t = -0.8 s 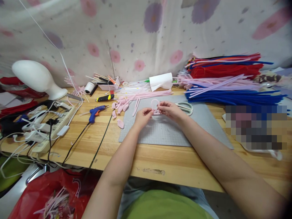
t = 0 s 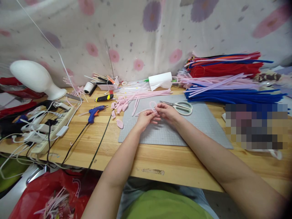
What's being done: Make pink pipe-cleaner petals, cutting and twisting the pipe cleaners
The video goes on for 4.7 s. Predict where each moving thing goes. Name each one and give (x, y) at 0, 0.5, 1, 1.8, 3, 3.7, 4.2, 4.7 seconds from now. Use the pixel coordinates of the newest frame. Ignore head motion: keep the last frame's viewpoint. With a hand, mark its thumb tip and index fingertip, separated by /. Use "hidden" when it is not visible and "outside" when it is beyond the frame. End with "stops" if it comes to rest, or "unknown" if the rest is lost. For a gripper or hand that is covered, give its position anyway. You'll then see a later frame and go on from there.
pink pipe cleaner: (152, 104) (153, 105) (155, 109) (161, 111) (162, 112) (159, 111) (153, 114) (155, 121)
pink pipe cleaner: hidden hidden hidden hidden hidden (146, 110) (155, 110) (152, 105)
left hand: (158, 112)/(158, 114) (158, 114)/(158, 114) (159, 115)/(158, 117) (163, 117)/(161, 119) (163, 118)/(159, 120) (162, 117)/(159, 119) (156, 112)/(155, 114) (145, 107)/(144, 104)
right hand: (155, 109)/(157, 108) (155, 109)/(156, 109) (156, 106)/(152, 106) (161, 103)/(162, 104) (162, 103)/(163, 105) (158, 105)/(160, 105) (160, 105)/(160, 105) (165, 106)/(163, 107)

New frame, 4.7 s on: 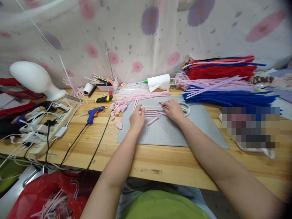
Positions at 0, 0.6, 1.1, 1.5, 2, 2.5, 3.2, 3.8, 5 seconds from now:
pink pipe cleaner: (151, 106) (149, 103) (151, 105) (152, 108) (157, 111) (158, 112) (159, 112) (159, 112) (154, 121)
left hand: (144, 109)/(143, 105) (146, 109)/(148, 110) (156, 113)/(156, 114) (158, 115)/(158, 117) (160, 119)/(160, 120) (161, 118)/(161, 118) (161, 117)/(161, 119) (162, 118)/(161, 120) (148, 114)/(146, 119)
right hand: (163, 107)/(161, 108) (156, 110)/(156, 110) (154, 112)/(156, 111) (154, 115)/(157, 113) (158, 107)/(152, 109) (158, 106)/(154, 107) (159, 105)/(157, 107) (160, 105)/(159, 107) (158, 111)/(157, 111)

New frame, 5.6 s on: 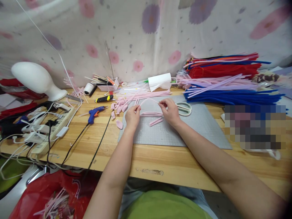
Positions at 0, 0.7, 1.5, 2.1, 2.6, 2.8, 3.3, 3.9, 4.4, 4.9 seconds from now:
pink pipe cleaner: (149, 99) (149, 104) (159, 108) (160, 110) (160, 111) (161, 111) (158, 109) (159, 109) (155, 108) (151, 110)
long V-folded pink pipe cleaner: (137, 102) (137, 102) (137, 102) (137, 102) (137, 102) (137, 102) (137, 102) (137, 105) (142, 105) (144, 106)
left hand: (140, 107)/(141, 106) (153, 111)/(154, 111) (160, 116)/(159, 118) (162, 117)/(161, 120) (163, 117)/(160, 119) (163, 117)/(160, 119) (158, 115)/(157, 119) (135, 110)/(135, 108) (146, 105)/(143, 105) (149, 103)/(146, 104)
right hand: (159, 104)/(159, 105) (152, 109)/(151, 109) (162, 102)/(155, 104) (162, 103)/(159, 106) (160, 102)/(163, 105) (160, 103)/(164, 106) (156, 107)/(157, 108) (157, 104)/(161, 106) (156, 103)/(158, 103) (151, 106)/(152, 106)

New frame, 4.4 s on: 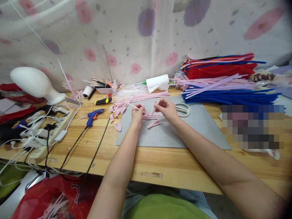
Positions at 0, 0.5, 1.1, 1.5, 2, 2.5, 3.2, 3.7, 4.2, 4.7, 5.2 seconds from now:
pink pipe cleaner: (153, 110) (149, 112) (148, 112) (149, 114) (149, 117) (149, 116) (145, 119) (148, 119) (150, 119) (154, 119) (154, 116)
long V-folded pink pipe cleaner: (138, 108) (140, 109) (141, 108) (140, 110) (137, 113) (140, 110) (135, 110) (142, 104) (148, 110) (152, 110) (156, 104)
left hand: (144, 107)/(142, 107) (147, 105)/(144, 106) (140, 102)/(138, 104) (139, 104)/(143, 105) (131, 106)/(136, 107) (135, 105)/(139, 107) (136, 108)/(137, 108) (148, 108)/(148, 109) (148, 106)/(149, 109) (154, 109)/(154, 110) (157, 109)/(157, 114)
right hand: (154, 105)/(157, 104) (149, 108)/(150, 108) (147, 113)/(148, 116) (149, 114)/(152, 118) (150, 118)/(155, 123) (151, 117)/(154, 121) (147, 122)/(149, 126) (149, 109)/(150, 114) (153, 104)/(154, 108) stops

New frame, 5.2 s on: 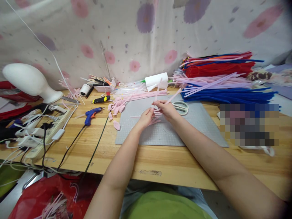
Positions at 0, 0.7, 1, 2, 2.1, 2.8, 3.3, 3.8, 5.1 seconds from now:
pink pipe cleaner: (153, 114) (152, 114) (152, 115) (153, 117) (154, 117) (155, 119) (145, 115) (141, 113) (144, 114)
long V-folded pink pipe cleaner: (155, 102) (154, 103) (151, 105) (159, 99) (161, 99) (156, 101) (143, 103) (140, 104) (142, 103)
left hand: (156, 107)/(156, 112) (152, 106)/(156, 112) (151, 106)/(154, 112) (156, 108)/(156, 113) (157, 108)/(157, 113) (157, 110)/(159, 113) (146, 105)/(147, 107) (140, 104)/(141, 105) (144, 105)/(143, 106)
right hand: (153, 102)/(152, 104) (156, 101)/(156, 101) (151, 104)/(155, 105) (157, 98)/(162, 101) (159, 97)/(164, 100) (154, 104)/(158, 105) (157, 102)/(158, 101) (161, 108)/(160, 109) (153, 106)/(157, 105)

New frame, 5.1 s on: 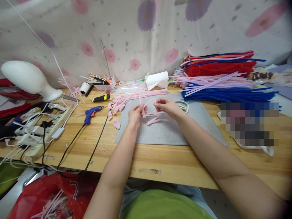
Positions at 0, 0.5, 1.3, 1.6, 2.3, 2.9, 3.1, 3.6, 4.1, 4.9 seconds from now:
pink pipe cleaner: (152, 120) (152, 120) (161, 105) (160, 105) (162, 104) (161, 105) (158, 106) (159, 106) (159, 107) (155, 111)
pink pipe cleaner: (144, 113) (141, 113) (147, 117) (148, 117) (149, 117) (150, 116) (151, 115) (155, 114) (155, 114) (152, 113)
long V-folded pink pipe cleaner: (142, 102) (137, 100) (146, 102) (147, 101) (156, 97) (156, 97) (153, 100) (156, 98) (160, 96) (150, 97)
left hand: (144, 104)/(143, 105) (139, 104)/(140, 104) (149, 108)/(147, 110) (151, 108)/(149, 109) (156, 109)/(156, 110) (156, 109)/(155, 110) (157, 110)/(156, 111) (158, 112)/(157, 112) (159, 112)/(158, 112) (156, 108)/(156, 109)
right hand: (153, 105)/(157, 105) (158, 118)/(155, 119) (164, 100)/(164, 98) (162, 98)/(163, 97) (160, 94)/(165, 91) (161, 94)/(165, 91) (157, 99)/(161, 96) (160, 98)/(161, 96) (161, 99)/(162, 95) (157, 107)/(154, 107)

